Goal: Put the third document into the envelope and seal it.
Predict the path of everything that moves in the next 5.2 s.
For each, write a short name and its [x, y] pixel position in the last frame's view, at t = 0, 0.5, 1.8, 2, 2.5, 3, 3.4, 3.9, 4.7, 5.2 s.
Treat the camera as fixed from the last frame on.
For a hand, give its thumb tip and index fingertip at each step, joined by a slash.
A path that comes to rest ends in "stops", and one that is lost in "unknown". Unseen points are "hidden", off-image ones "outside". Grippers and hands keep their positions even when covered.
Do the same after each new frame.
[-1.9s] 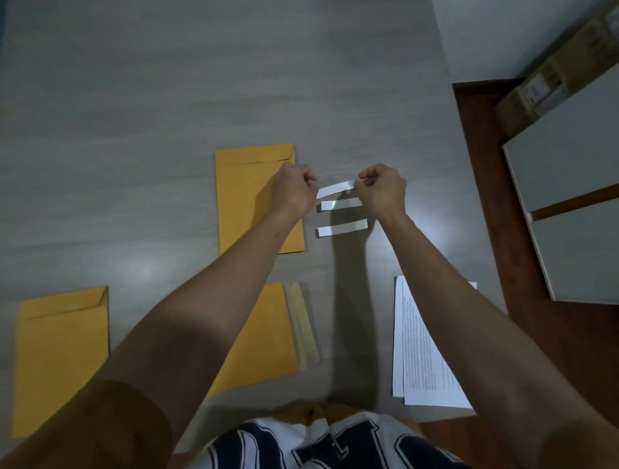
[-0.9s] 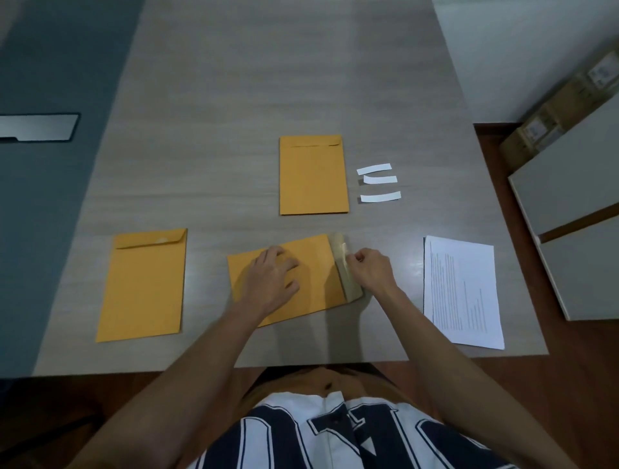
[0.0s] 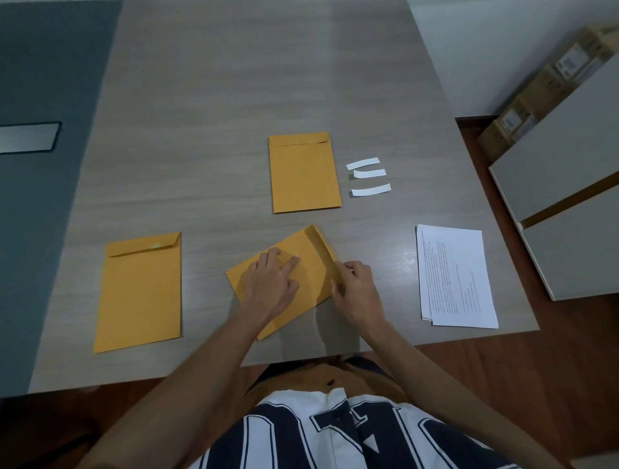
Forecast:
yellow envelope: [286, 280] [286, 280] [287, 283] [287, 282] [286, 275] [288, 285] [287, 284] [287, 283] [293, 285] [302, 221]
left hand: [290, 279]/[294, 255] [293, 273]/[294, 254] [308, 261]/[313, 231] [308, 260]/[314, 231] [328, 286]/[335, 259] [312, 247]/[316, 222] [307, 254]/[316, 223] [300, 256]/[316, 222] [301, 235]/[299, 235] [276, 179]/[273, 175]
right hand: [335, 284]/[336, 264] [324, 297]/[333, 277] [332, 273]/[327, 263] [348, 296]/[342, 279] [349, 293]/[343, 282] [349, 296]/[343, 283] [321, 265]/[319, 256] [345, 297]/[341, 286] [347, 271]/[337, 274] [343, 186]/[344, 182]

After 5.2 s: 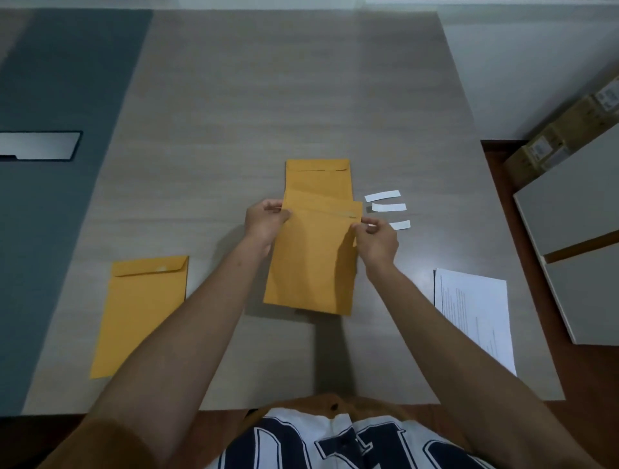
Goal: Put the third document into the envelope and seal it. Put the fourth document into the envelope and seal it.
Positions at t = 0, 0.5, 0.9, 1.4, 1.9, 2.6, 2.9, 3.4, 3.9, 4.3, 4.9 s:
yellow envelope: [313, 256] [320, 199] stops
yellow envelope: [140, 309] [140, 309] [140, 309] [140, 309] [161, 306] [296, 327] [303, 329] [315, 337] [374, 338] stops
printed white document: [476, 314] [476, 314] [476, 314] [476, 314] [476, 314] [476, 314] [476, 314] [476, 314] [488, 336] stops
white backing strip: hidden hidden hidden hidden hidden hidden [364, 310] [386, 322] stops
left hand: [290, 211]/[287, 206] [296, 167]/[288, 166] [291, 168]/[279, 166] [248, 227]/[236, 223] [197, 309]/[179, 296] [310, 358]/[319, 333] [311, 356]/[318, 334] [332, 322]/[335, 311] [462, 311]/[453, 270] [474, 315]/[463, 274] [462, 311]/[462, 280]
right hand: [360, 224]/[361, 220] [352, 170]/[354, 168] [348, 171]/[353, 169] [299, 224]/[306, 220] [282, 287]/[288, 278] [339, 324]/[350, 303] [368, 325]/[365, 310] [379, 317]/[378, 303] [484, 353]/[505, 342] [487, 375]/[509, 362] [487, 373]/[508, 358]

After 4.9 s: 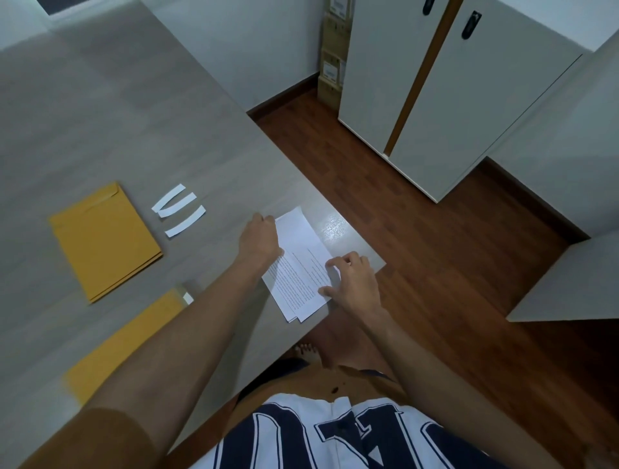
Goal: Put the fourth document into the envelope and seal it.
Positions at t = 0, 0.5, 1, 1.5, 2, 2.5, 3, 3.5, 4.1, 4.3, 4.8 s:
yellow envelope: [126, 343] [126, 343] [126, 343] [126, 343] [126, 343] [126, 343] [121, 372] [118, 376] [117, 375] stops
printed white document: [299, 264] [296, 265] [271, 245] [265, 231] [274, 239] [251, 230] [217, 267] [216, 298] [194, 312] [195, 311] [189, 319]
left hand: [282, 252]/[269, 226] [283, 251]/[275, 239] [249, 244]/[239, 236] [238, 242]/[225, 229] [247, 263]/[239, 248] [217, 264]/[209, 249] [188, 316]/[142, 313] [186, 319]/[141, 316] [194, 326]/[139, 312] [195, 373]/[146, 303] [195, 367]/[146, 294]
right hand: [318, 288]/[330, 264] [319, 287]/[334, 256] [305, 250]/[315, 240] [299, 211]/[302, 206] [295, 243]/[309, 230] [276, 241]/[286, 224] [245, 271]/[247, 251] [245, 297]/[240, 281] [206, 325]/[206, 307] [212, 296]/[212, 293] [193, 308]/[197, 308]

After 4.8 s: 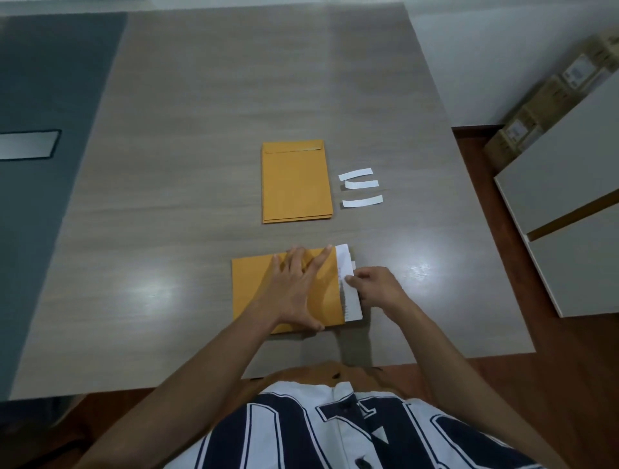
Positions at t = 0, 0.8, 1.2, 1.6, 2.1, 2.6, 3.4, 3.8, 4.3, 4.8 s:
yellow envelope: [288, 291] [271, 300] [273, 301] [273, 300] [274, 299] [284, 298] stops
white backing strip: hidden [332, 291] [333, 291] [333, 291] [334, 286] [344, 220] [362, 152] [353, 157] stops
left hand: [326, 326]/[327, 245] [317, 314]/[310, 263] [316, 314]/[315, 260] [315, 314]/[316, 260] [316, 312]/[317, 260] [334, 234]/[325, 226] [345, 167]/[343, 165] [342, 161]/[339, 158] [336, 177]/[331, 173] [296, 260]/[294, 249]
right hand: [347, 277]/[346, 279] [332, 279]/[333, 270] [332, 274]/[334, 269] [332, 268]/[333, 267] [342, 261]/[341, 264] [367, 219]/[363, 224] [383, 156]/[379, 151] [373, 154]/[367, 152] [370, 166]/[371, 162] [336, 252]/[343, 252]

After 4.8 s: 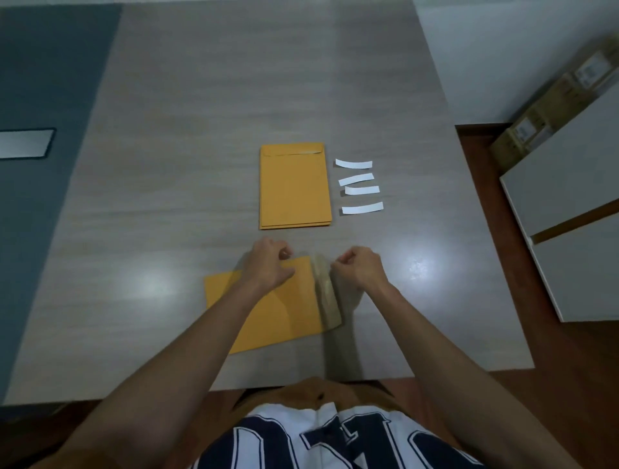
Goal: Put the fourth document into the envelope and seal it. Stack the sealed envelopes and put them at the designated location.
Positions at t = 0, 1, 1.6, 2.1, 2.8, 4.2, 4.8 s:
yellow envelope: [273, 305] [275, 323] [270, 322] [273, 323] [288, 271] [291, 220] [278, 243]
yellow envelopes: hidden hidden hidden hidden hidden [327, 230] [319, 260]
left hand: [293, 270]/[291, 258] [283, 296]/[290, 266] [303, 327]/[311, 293] [279, 292]/[279, 263] [265, 215]/[258, 218] [271, 175]/[250, 179] [255, 203]/[249, 202]
right hand: [333, 262]/[340, 263] [314, 319]/[315, 302] [331, 333]/[329, 314] [324, 314]/[329, 312] [313, 224]/[329, 220] [285, 175]/[307, 156] [279, 198]/[293, 194]

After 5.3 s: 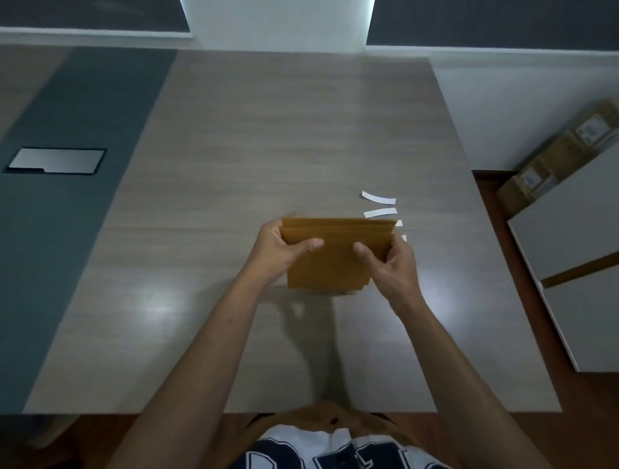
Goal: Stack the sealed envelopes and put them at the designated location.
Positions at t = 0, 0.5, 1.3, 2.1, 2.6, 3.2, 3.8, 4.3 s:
yellow envelope: [335, 257] [333, 279] [333, 284] [334, 278] [335, 274] [420, 212] outside hidden
left hand: [323, 248]/[314, 231] [313, 286]/[311, 266] [328, 262]/[320, 254] [329, 262]/[320, 251] [328, 282]/[317, 263] [420, 206]/[397, 173] outside unknown
right hand: [355, 246]/[365, 232] [346, 279]/[360, 262] [351, 257]/[355, 257] [351, 261]/[355, 250] [339, 274]/[349, 258] [443, 194]/[462, 187] outside unknown

